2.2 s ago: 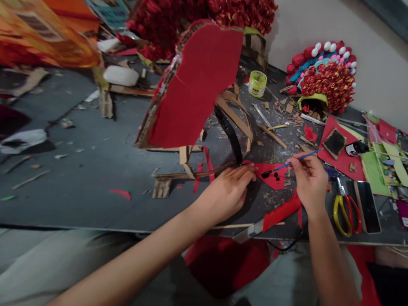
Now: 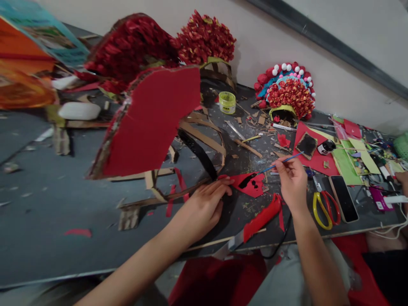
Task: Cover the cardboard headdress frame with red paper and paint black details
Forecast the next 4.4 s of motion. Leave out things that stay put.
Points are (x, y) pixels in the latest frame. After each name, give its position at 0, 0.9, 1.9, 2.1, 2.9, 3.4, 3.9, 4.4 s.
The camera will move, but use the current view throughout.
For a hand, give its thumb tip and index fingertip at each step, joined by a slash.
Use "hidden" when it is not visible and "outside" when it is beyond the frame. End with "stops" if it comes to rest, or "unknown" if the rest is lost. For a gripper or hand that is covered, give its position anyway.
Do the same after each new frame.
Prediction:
blue paintbrush: (275, 166) (276, 166) (277, 166) (281, 163) (284, 163) (277, 168) (277, 164) (284, 162)

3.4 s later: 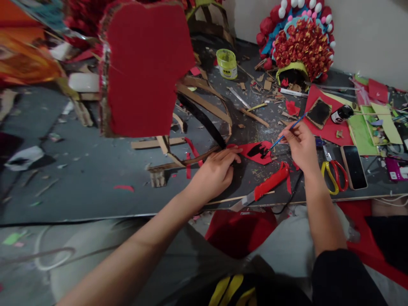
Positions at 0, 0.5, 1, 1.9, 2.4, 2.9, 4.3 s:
blue paintbrush: (284, 136) (285, 132) (292, 129) (289, 132) (296, 129) (303, 128) (283, 135)
right hand: (285, 126)/(286, 130) (284, 125)/(284, 130) (288, 125)/(288, 129) (286, 126)/(288, 127) (290, 125)/(291, 125) (306, 121)/(304, 120) (276, 131)/(280, 135)

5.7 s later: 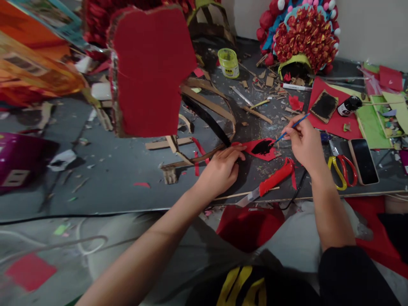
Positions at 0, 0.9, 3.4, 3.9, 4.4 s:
blue paintbrush: (289, 130) (308, 122) (350, 114) (373, 109) outside
red paper scrap with black paint: (262, 149) (258, 145) (255, 73) stops
left hand: (232, 164)/(243, 162) (238, 152)/(240, 149) unknown
right hand: (283, 127)/(284, 128) (312, 115)/(309, 120) (359, 106)/(357, 111) (397, 103)/(379, 105) outside

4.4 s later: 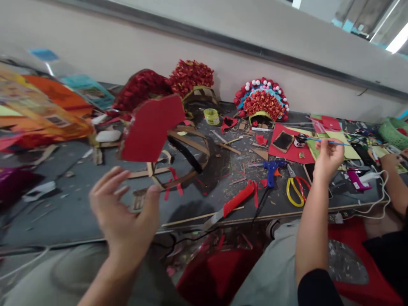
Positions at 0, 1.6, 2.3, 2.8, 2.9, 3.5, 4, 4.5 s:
blue paintbrush: (326, 142) (318, 132) (314, 121) (243, 135) (241, 138) (231, 144) stops
cardboard headdress frame with red panel: (156, 134) (172, 132) (180, 137) (189, 139) stops
left hand: (147, 182)/(143, 173) (150, 165)/(155, 160) (166, 171)/(169, 167) (180, 175)/(183, 173) stops
right hand: (324, 137)/(326, 141) (313, 132)/(313, 134) (314, 116)/(317, 120) (236, 131)/(247, 137) (233, 133)/(245, 139) (220, 140)/(237, 147) (217, 144)/(232, 150) (220, 144)/(233, 150)

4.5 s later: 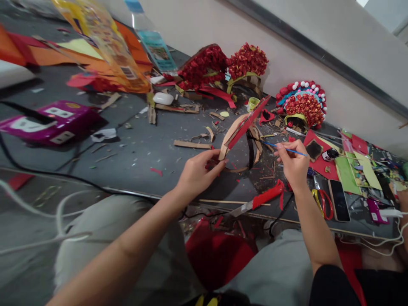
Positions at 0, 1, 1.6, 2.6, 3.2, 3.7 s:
blue paintbrush: (285, 149) (283, 153) (276, 158) (279, 155) (281, 154) (278, 157)
right hand: (278, 144)/(283, 152) (276, 148)/(283, 156) (266, 157)/(275, 163) (272, 150)/(278, 158) (274, 149)/(279, 159) (271, 154)/(279, 163)

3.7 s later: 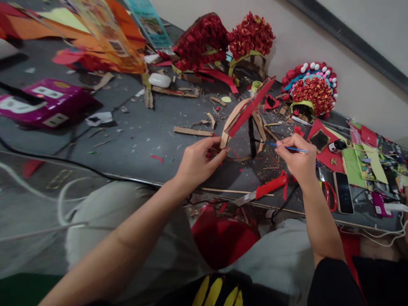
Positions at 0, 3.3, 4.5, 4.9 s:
blue paintbrush: (284, 147) (281, 152) (282, 142) (273, 149)
cardboard headdress frame with red panel: (247, 114) (246, 101) (245, 97) (244, 100)
right hand: (277, 143)/(285, 153) (275, 146)/(275, 156) (280, 144)/(278, 144) (267, 148)/(270, 154)

